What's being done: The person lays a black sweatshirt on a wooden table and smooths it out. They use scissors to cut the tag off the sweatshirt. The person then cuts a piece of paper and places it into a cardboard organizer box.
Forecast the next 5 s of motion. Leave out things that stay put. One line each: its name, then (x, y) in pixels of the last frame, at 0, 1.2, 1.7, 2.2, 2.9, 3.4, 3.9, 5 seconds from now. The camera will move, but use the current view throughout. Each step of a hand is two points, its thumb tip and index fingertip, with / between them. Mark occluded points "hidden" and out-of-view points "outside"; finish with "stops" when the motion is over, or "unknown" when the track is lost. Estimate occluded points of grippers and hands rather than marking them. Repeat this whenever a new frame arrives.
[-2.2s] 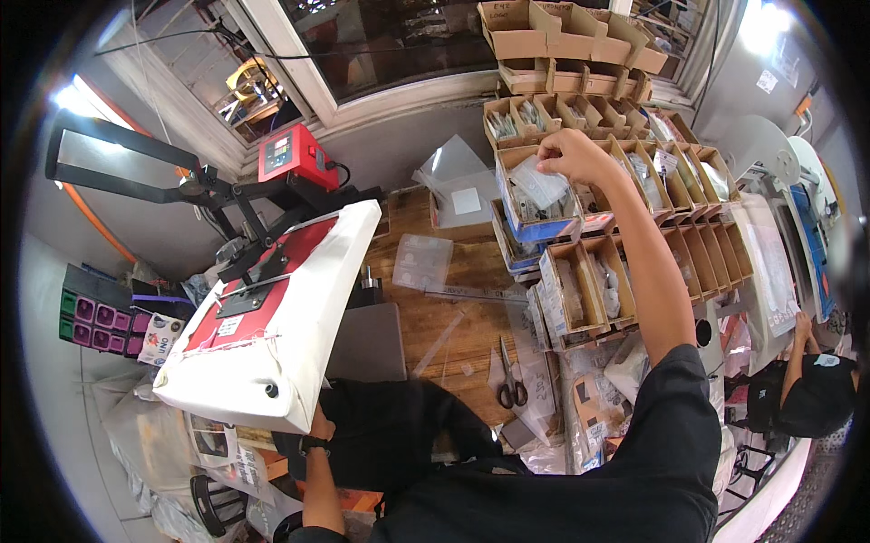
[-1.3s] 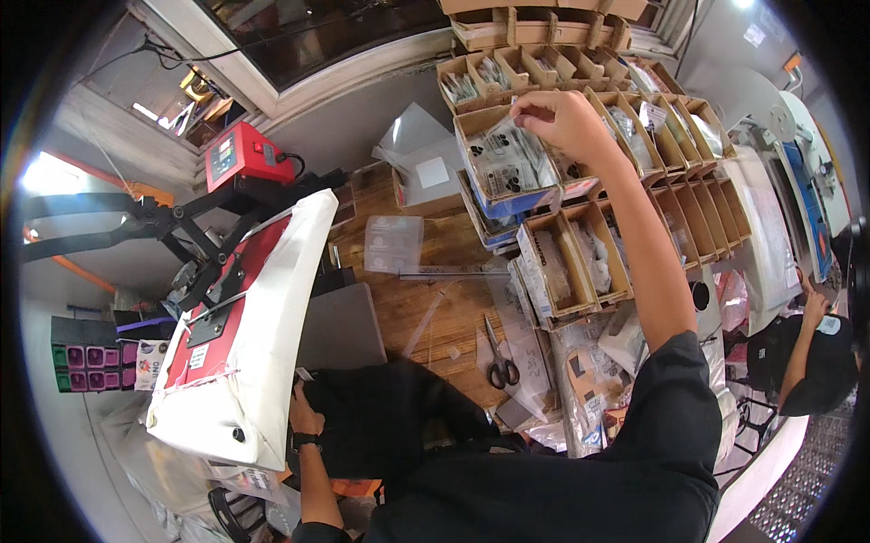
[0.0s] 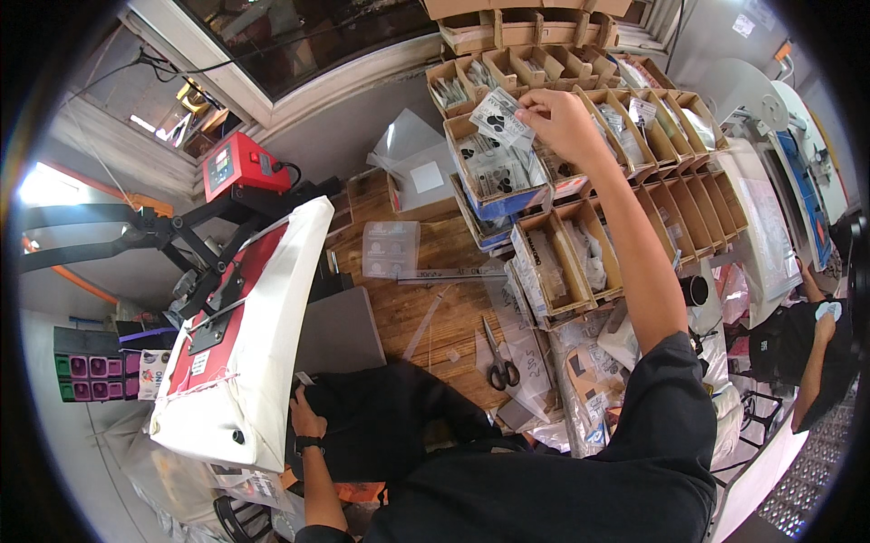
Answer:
clear transfer label with black logo: (500, 118) (486, 165) (481, 152) (481, 152) hidden hidden hidden hidden
right hand: (519, 115)/(522, 110) (506, 157)/(494, 157) (541, 188)/(520, 188) (514, 178)/(505, 162) (507, 166)/(485, 118) (499, 142)/(488, 121) (499, 130)/(500, 132) (496, 156)/(493, 137)

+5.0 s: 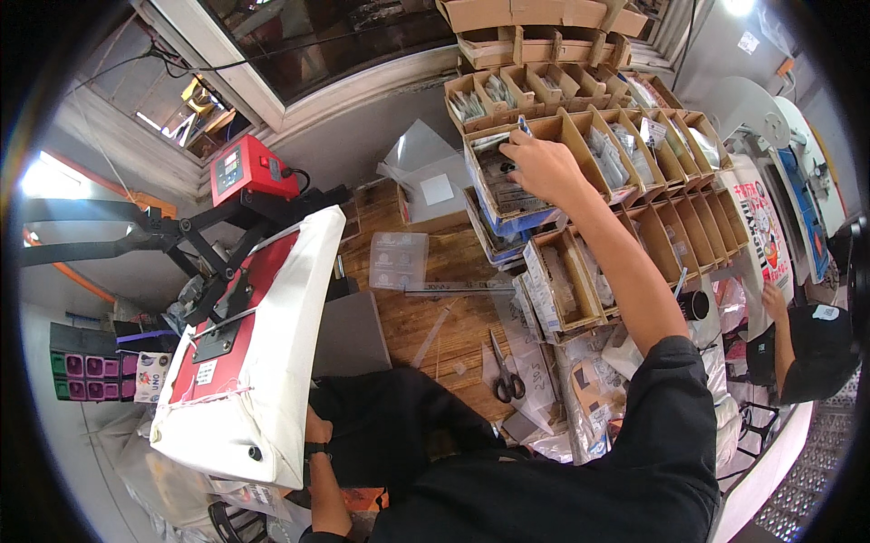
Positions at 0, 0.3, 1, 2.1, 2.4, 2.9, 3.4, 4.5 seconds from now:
right hand: (511, 172)/(509, 153) (517, 149)/(514, 144) (508, 167)/(511, 152) (508, 162)/(510, 158) (509, 153)/(514, 155) (508, 147)/(511, 145) (510, 187)/(512, 175) (520, 163)/(514, 151)

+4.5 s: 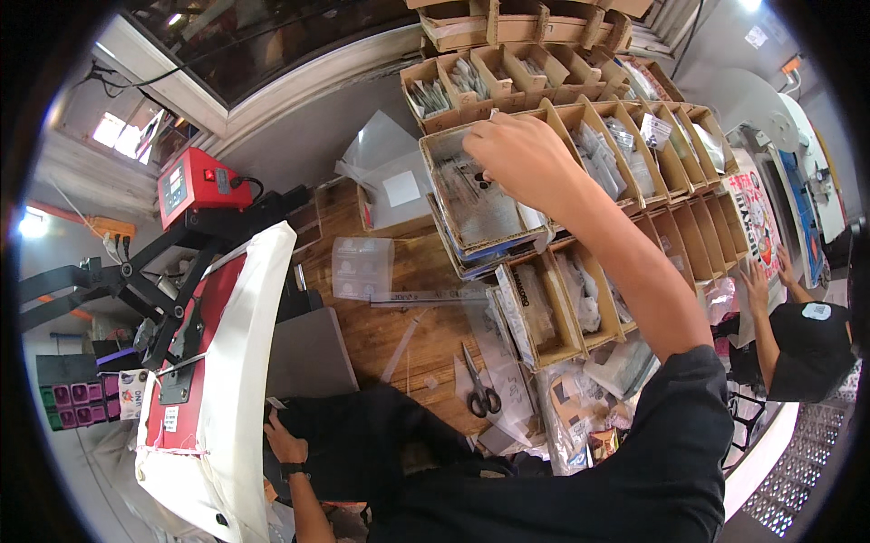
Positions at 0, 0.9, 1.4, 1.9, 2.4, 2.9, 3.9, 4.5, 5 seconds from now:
clear transfer label with black logo: hidden hidden (461, 153) (424, 130) stops
clear transfer label with black logo: hidden hidden hidden hidden (459, 142) (470, 153) (449, 162) stops
right hand: (493, 167)/(484, 152) (491, 219)/(461, 187) (471, 205)/(468, 198) (469, 217)/(467, 205) (496, 179)/(496, 165) (504, 154)/(503, 150) (481, 218)/(478, 202) (477, 210)/(474, 199) (472, 206)/(469, 194)

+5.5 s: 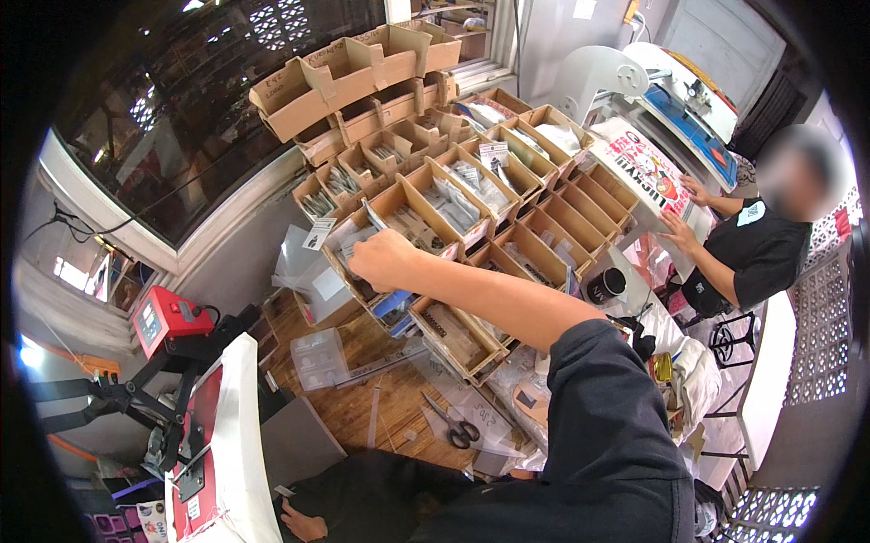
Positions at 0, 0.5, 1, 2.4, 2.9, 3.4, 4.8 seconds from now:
clear transfer label with black logo: (353, 246) (352, 245) (350, 244) (375, 240) (364, 241) (365, 246) hidden
left hand: (308, 522)/(283, 501) (307, 522)/(282, 500) (304, 505)/(284, 494) (313, 518)/(285, 498) (312, 518)/(286, 498) (320, 521)/(290, 501) (311, 521)/(285, 500)
right hand: (378, 277)/(373, 269) (377, 278)/(373, 269) (382, 287)/(367, 273) (372, 225)/(374, 218) (371, 247)/(364, 233) (396, 272)/(397, 266) (376, 243)/(377, 223)

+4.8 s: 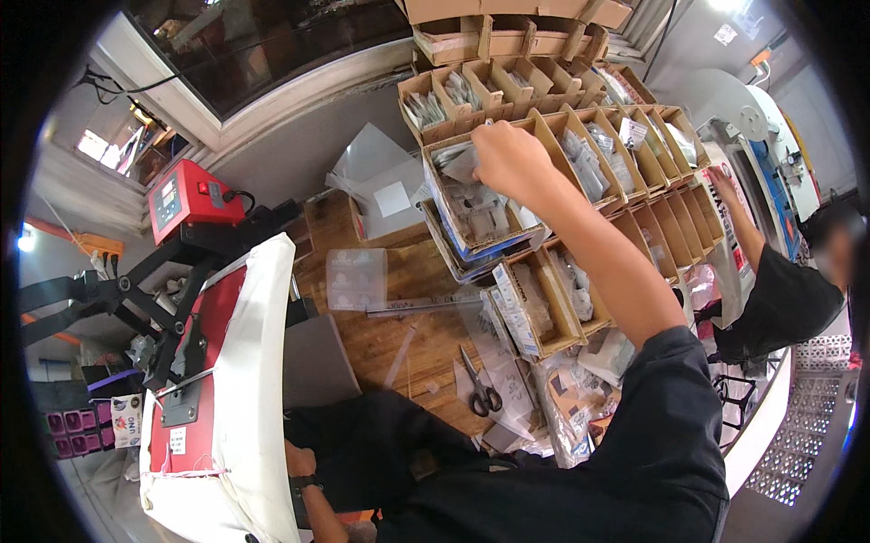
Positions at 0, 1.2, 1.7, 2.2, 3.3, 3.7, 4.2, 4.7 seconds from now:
right hand: (482, 174)/(489, 152) (485, 221)/(490, 188) (500, 209)/(497, 209) (490, 196)/(471, 167) (509, 237)/(512, 235) (530, 249)/(522, 240) (525, 214)/(510, 209) (488, 200)/(481, 190)

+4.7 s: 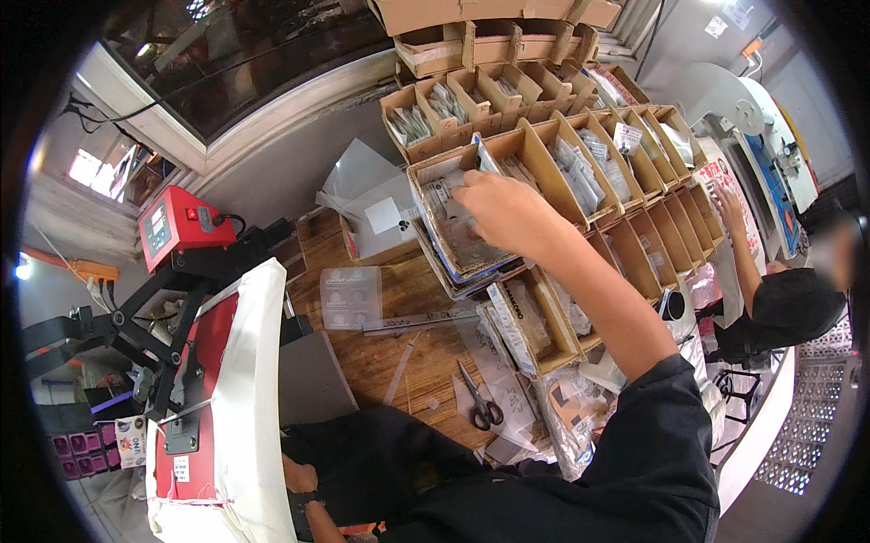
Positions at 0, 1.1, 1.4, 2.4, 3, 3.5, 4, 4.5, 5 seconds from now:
right hand: (480, 217)/(473, 207) (487, 242)/(491, 236) (471, 220)/(467, 209) (511, 264)/(496, 240) (512, 276)/(501, 257) (493, 258)/(486, 249) (457, 290)/(478, 240) (493, 301)/(501, 260) (468, 290)/(480, 244)

